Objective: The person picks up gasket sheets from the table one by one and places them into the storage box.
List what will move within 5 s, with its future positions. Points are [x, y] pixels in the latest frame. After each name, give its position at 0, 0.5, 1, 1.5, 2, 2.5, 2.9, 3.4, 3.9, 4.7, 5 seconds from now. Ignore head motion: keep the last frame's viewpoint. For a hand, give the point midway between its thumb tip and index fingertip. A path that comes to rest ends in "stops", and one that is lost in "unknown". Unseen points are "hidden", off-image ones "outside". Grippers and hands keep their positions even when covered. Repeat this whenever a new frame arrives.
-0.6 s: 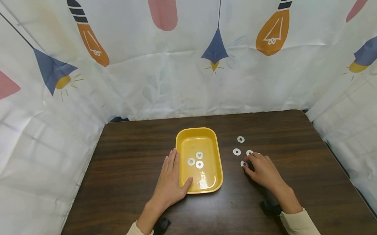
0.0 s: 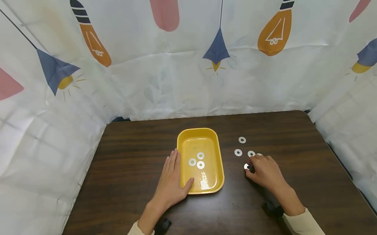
white ring gasket: [247, 166] [249, 168] [248, 168] [243, 166] [241, 163] [239, 162] [234, 160] [227, 156] [222, 153] [211, 153] [208, 153]
right hand: [244, 170] [247, 170] [244, 171] [239, 168] [236, 166] [234, 165] [230, 163] [222, 158] [216, 155] [204, 155] [202, 156]

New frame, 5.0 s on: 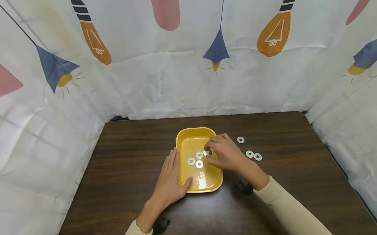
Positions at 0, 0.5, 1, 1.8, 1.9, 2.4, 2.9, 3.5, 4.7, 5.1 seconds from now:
right hand: [201, 155] [200, 156] [208, 146] [228, 147] [230, 147] [243, 150] [248, 156] [254, 159] [255, 163] [255, 163]

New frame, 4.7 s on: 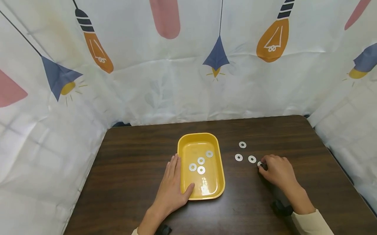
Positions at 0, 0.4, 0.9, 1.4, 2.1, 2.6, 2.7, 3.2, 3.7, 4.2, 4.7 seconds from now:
white ring gasket: [260, 164] [261, 165] [261, 167] [257, 166] [248, 167] [244, 166] [243, 166] [237, 162] [230, 161] [224, 157] [221, 156]
right hand: [257, 168] [258, 168] [258, 169] [254, 168] [245, 170] [239, 169] [238, 168] [233, 165] [226, 163] [220, 160] [216, 159]

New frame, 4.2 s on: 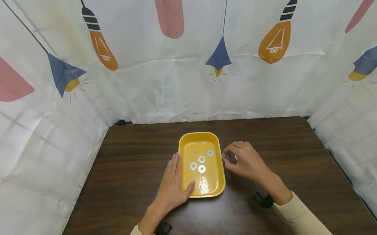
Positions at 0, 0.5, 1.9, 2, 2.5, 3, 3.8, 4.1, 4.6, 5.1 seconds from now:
white ring gasket: [225, 156] [222, 155] [210, 167] stops
right hand: [220, 159] [216, 158] [208, 157] [211, 155] [221, 153] [233, 154] [242, 158] [244, 159] [247, 161] [248, 163]

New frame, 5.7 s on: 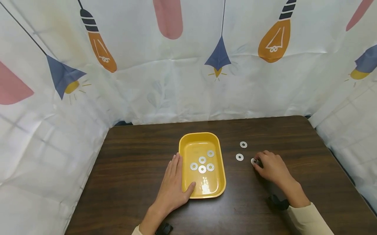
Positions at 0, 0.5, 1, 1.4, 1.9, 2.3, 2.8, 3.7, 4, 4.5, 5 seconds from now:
white ring gasket: [254, 161] [254, 162] [253, 162] [253, 163] [252, 164] [252, 164] [248, 162] [242, 160] [238, 159] [231, 156] [223, 156]
right hand: [251, 164] [250, 165] [250, 165] [254, 167] [249, 166] [248, 166] [244, 164] [238, 162] [235, 162] [227, 159] [218, 158]

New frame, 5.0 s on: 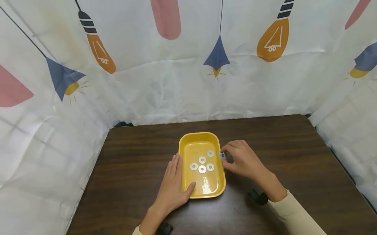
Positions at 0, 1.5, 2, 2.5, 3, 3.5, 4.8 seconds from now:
white ring gasket: [223, 155] [211, 155] [210, 159] stops
right hand: [217, 158] [204, 158] [204, 157] [215, 153] [230, 149] [234, 153] [234, 159]

